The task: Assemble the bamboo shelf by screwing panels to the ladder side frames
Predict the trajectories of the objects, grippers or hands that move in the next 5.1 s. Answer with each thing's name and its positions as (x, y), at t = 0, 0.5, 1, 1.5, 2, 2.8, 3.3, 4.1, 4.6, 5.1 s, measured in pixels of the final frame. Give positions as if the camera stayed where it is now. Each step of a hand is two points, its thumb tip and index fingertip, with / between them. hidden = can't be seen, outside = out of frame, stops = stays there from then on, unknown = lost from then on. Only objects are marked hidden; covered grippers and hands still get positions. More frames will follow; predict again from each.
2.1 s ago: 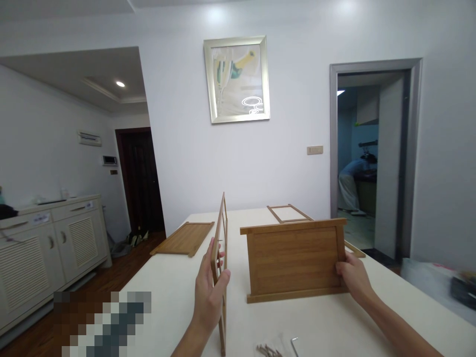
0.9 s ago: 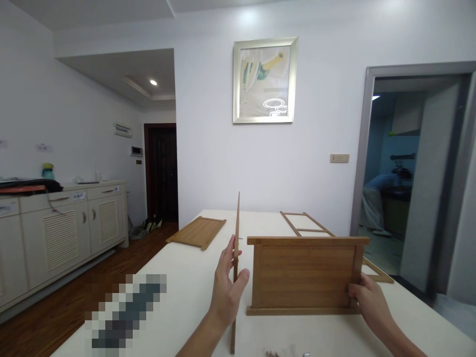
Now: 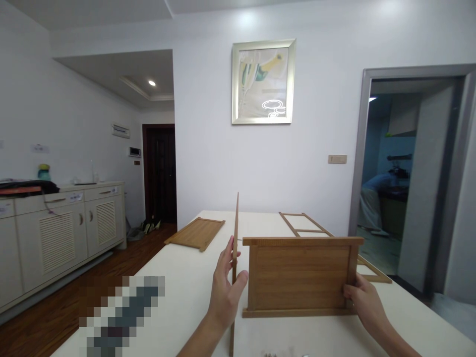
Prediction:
bamboo shelf panel: (301, 277) (300, 276) (298, 278) (298, 276) (288, 275) (289, 274) (290, 274) (287, 274) stops
right hand: (347, 287)/(341, 278) (347, 287)/(340, 276) (346, 287)/(340, 279) (352, 289)/(344, 277) (349, 292)/(333, 271) (348, 291)/(333, 266) (348, 290)/(333, 265) (345, 290)/(330, 266) stops

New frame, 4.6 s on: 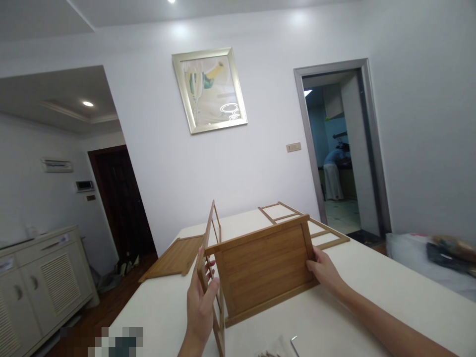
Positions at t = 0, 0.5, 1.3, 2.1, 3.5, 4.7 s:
bamboo shelf panel: (264, 268) (264, 267) (270, 261) (265, 265) (269, 263) (272, 261)

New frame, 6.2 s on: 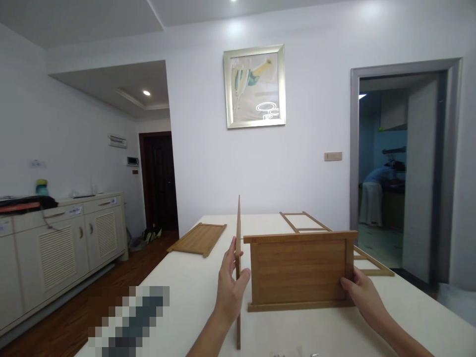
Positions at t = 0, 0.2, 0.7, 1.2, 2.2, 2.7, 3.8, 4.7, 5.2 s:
bamboo shelf panel: (300, 271) (301, 270) (300, 271) (300, 271) (289, 270) stops

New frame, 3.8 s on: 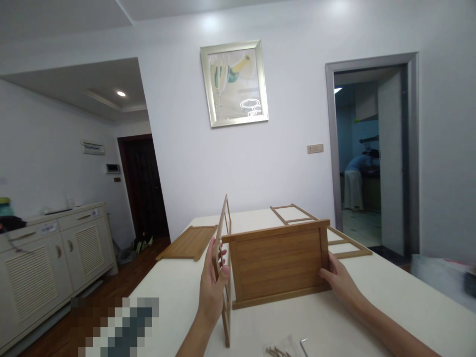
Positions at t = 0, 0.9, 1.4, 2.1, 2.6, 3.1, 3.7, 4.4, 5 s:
right hand: (321, 268)/(314, 242) (323, 269)/(314, 244) (323, 268)/(314, 244) (322, 268)/(313, 244) (321, 268)/(312, 244) (322, 269)/(313, 244) (322, 269)/(314, 245) (322, 269)/(314, 244) (323, 275)/(313, 259)

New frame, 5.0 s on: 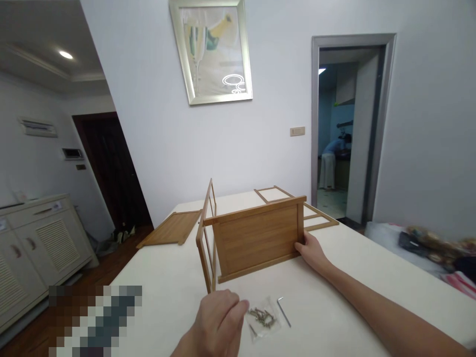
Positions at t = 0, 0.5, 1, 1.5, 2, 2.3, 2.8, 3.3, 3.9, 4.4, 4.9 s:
metal screw: hidden hidden hidden hidden hidden hidden (204, 325) (201, 278) (202, 281) outside hidden
left hand: (235, 310)/(247, 307) (250, 301)/(258, 305) (265, 341)/(270, 319) (245, 309)/(257, 307) (244, 306)/(255, 305) (243, 305)/(254, 304) (193, 351)/(203, 350) (202, 281)/(200, 276) (200, 284)/(204, 280) outside (253, 314)/(259, 323)

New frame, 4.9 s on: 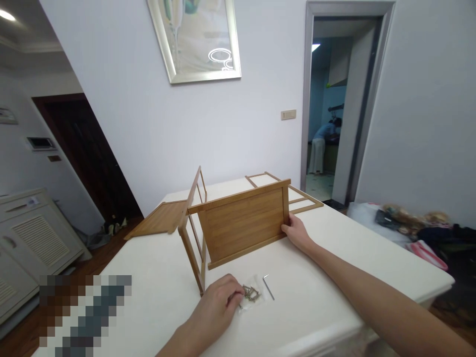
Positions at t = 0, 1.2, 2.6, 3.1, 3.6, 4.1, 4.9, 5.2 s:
metal screw: hidden hidden (254, 292) (255, 287) (247, 277) (243, 272) (218, 266) (205, 258)
left hand: (240, 291)/(246, 298) (222, 292)/(228, 289) (250, 296)/(255, 300) (249, 287)/(252, 295) (242, 278)/(244, 286) (237, 276)/(242, 280) (215, 271)/(210, 262) (201, 264)/(190, 258)

